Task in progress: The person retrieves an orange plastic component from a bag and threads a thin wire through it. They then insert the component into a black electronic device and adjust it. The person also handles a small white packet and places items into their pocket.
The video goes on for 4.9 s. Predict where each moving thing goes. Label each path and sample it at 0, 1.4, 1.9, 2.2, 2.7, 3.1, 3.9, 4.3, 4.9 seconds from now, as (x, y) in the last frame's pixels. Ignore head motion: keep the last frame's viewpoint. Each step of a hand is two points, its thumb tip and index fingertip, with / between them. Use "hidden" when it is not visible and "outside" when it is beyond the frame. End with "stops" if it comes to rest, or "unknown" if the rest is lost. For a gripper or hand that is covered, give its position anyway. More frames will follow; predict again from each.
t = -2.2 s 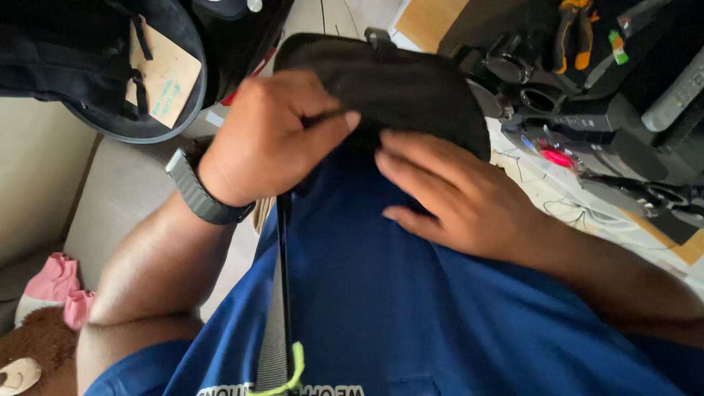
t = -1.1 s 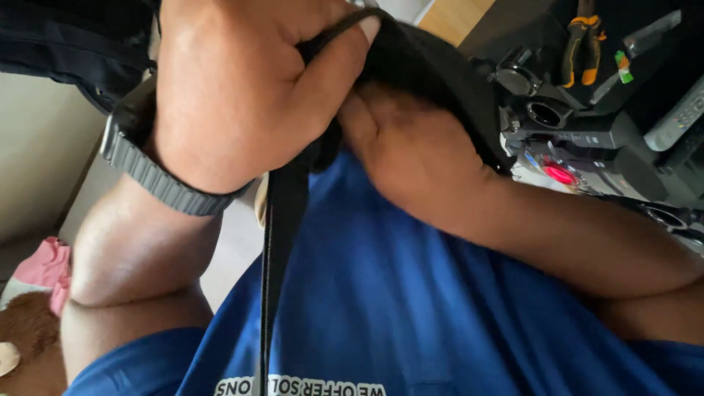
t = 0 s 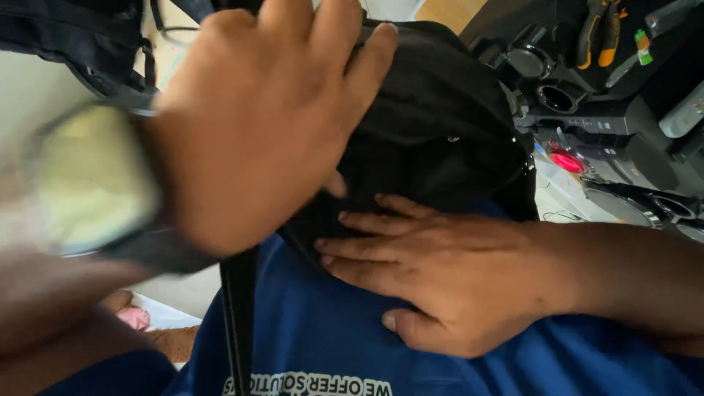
left hand: (339, 79)/(359, 21) (367, 63)/(354, 61) (371, 56)/(358, 55) (368, 59)/(355, 54) (286, 37)/(304, 35) (318, 55)/(321, 57) (357, 92)/(361, 74) (344, 124)/outside (343, 102)/(337, 74)
right hand: (389, 320)/(329, 268) (395, 148)/(394, 118) (369, 130)/(363, 118) (370, 134)/(361, 126) (400, 145)/(389, 132) (426, 162)/(412, 151) (399, 155)/(401, 156) (410, 150)/(408, 147) (416, 117)/(406, 87)

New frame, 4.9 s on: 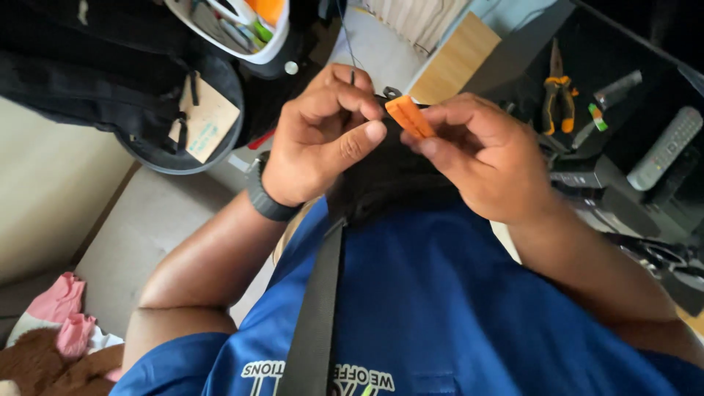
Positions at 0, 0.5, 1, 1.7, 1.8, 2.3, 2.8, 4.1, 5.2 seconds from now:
long orange plastic fiber guide: (410, 118) (362, 133) (321, 128) (303, 77) (299, 78) (301, 100) (327, 99) (264, 79) (257, 76)
thin black fiber cable: (353, 77) (337, 101) (323, 83) (322, 92) (326, 90) (342, 83) (349, 70) (359, 120) (351, 122)
left hand: (379, 135)/(376, 118) (360, 141)/(368, 127) (322, 137)/(317, 128) (284, 94)/(276, 80) (280, 98)/(271, 82) (293, 102)/(275, 58) (315, 104)/(333, 84) (259, 99)/(248, 52) (248, 93)/(218, 46)
right hand: (427, 148)/(420, 128) (404, 107)/(387, 86) (343, 124)/(337, 111) (369, 19)/(353, 18) (331, 50)/(329, 44) (344, 94)/(335, 84) (353, 86)/(347, 66) (366, 135)/(370, 119) (358, 136)/(362, 126)

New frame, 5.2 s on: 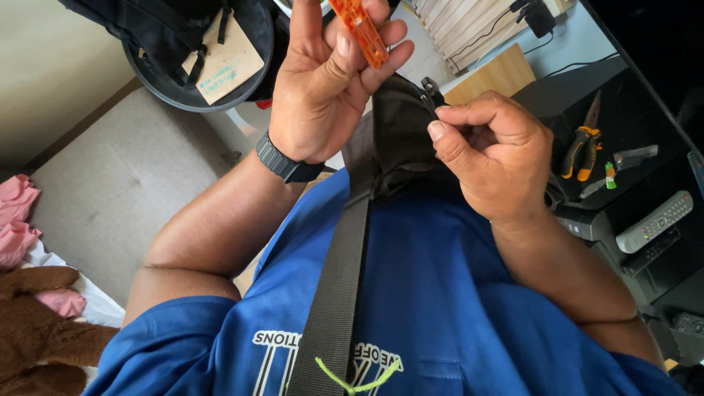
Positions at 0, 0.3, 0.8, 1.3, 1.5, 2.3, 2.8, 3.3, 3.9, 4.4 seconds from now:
long orange plastic fiber guide: (357, 26) (365, 34) (384, 58) (392, 62) (392, 66) (399, 93) (407, 95) (411, 99) (404, 102) (402, 103)
thin black fiber cable: (432, 111) (430, 110) (414, 103) (418, 103) (419, 101) (423, 112) (426, 114) (429, 116) (428, 121) (427, 124)
left hand: (345, 42)/outside (355, 53)/outside (376, 83)/(371, 16) (388, 87)/(379, 20) (323, 34)/(374, 9) (356, 53)/(418, 62) (372, 71)/(421, 68) (417, 112)/(425, 67) (415, 110)/(419, 68) (413, 107)/(418, 67)
right hand: (434, 127)/(442, 119) (430, 124)/(438, 115) (420, 121)/(428, 106) (419, 119)/(430, 113) (423, 113)/(435, 110) (430, 120)/(441, 116) (434, 125)/(446, 115) (434, 125)/(452, 122) (430, 133)/(445, 129) (428, 136)/(446, 127)

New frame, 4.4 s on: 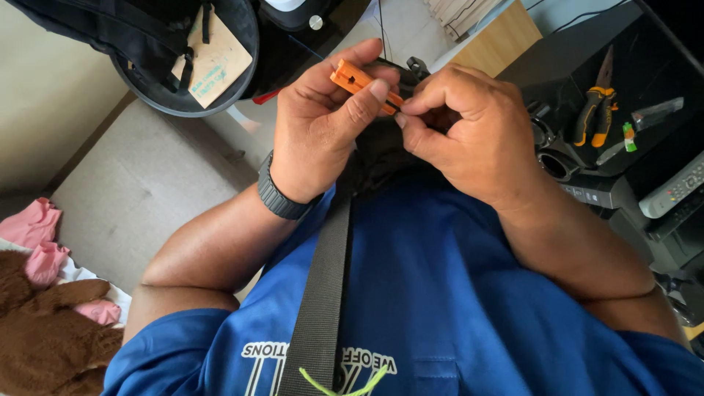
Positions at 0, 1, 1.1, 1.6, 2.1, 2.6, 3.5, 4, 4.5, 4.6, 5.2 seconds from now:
long orange plastic fiber guide: (366, 88) (339, 76) (339, 75) (312, 53) (322, 57) (293, 33) (398, 96) (443, 124) (474, 118) (480, 126) (600, 142)
thin black fiber cable: (395, 107) (424, 108) (423, 109) (422, 112) (425, 111) (425, 111) (442, 106) (438, 78) (471, 66) (480, 72) (480, 102)
left hand: (377, 91)/(378, 46) (388, 106)/(348, 71) (388, 101)/(347, 68) (368, 74)/(321, 47) (375, 90)/(327, 37) (354, 54)/(305, 29) outside (436, 128)/(448, 120) (454, 127)/(461, 111) (461, 133)/(467, 118) (465, 113)/(480, 89)
right hand: (399, 120)/(416, 107) (424, 122)/(444, 120) (424, 125)/(442, 118) (426, 128)/(441, 121) (427, 126)/(444, 118) (428, 128)/(444, 120) (442, 127)/(457, 119) (462, 72)/(467, 50) (466, 120)/(473, 102) (457, 133)/(467, 115) (628, 145)/(634, 141)

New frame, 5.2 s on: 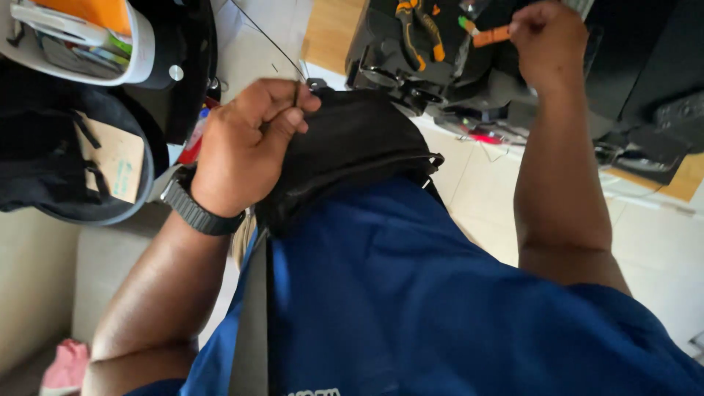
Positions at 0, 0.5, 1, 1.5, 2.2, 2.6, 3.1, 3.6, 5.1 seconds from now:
long orange plastic fiber guide: (494, 35) (507, 31) (520, 26) (534, 21) stops
thin black fiber cable: (298, 93) (308, 74) (281, 82) (296, 118) (284, 147) (283, 148) (296, 155) (304, 161) (296, 161)
small orange connector clip: (436, 10) (436, 10) outside (339, 111) (306, 142) (303, 149) (311, 157) stops
left hand: (293, 111)/(288, 82) (299, 112)/(302, 95) (279, 111)/(286, 98) (284, 132)/(279, 111) (283, 162)/(259, 155) (280, 160)/(256, 150) (296, 168)/(276, 159) (299, 177)/(293, 165) (274, 175)/(258, 170)
right hand: (517, 24)/(521, 16) (463, 28)/(464, 10) (447, 11)/outside (349, 106)/(342, 90) (316, 141)/(311, 123) (316, 150)/(311, 120) (314, 159)/(318, 134) (310, 166)/(322, 146) (304, 158)/(310, 143)

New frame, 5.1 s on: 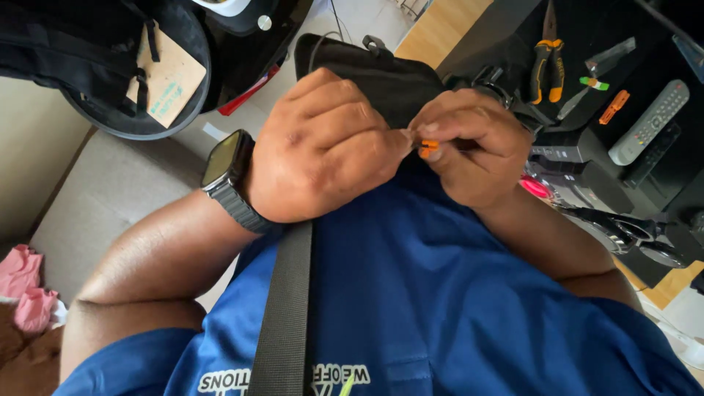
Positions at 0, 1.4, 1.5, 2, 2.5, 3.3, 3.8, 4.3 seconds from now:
thin black fiber cable: (419, 142) (422, 153) (422, 152) (437, 145) (439, 156) (429, 160) (435, 154) (438, 159)
left hand: (401, 147)/(404, 136) (409, 159)/(406, 152) (409, 157)/(403, 153) (401, 147)/(405, 145) (405, 160)/(411, 154) (400, 160)/(408, 159) (399, 157)/(398, 155) (402, 165)/(397, 160)
right hand: (415, 143)/(425, 132) (412, 155)/(425, 139) (411, 153)/(423, 137) (415, 159)/(425, 129) (412, 158)/(426, 138) (410, 163)/(421, 135) (406, 164)/(421, 131) (412, 165)/(427, 142)

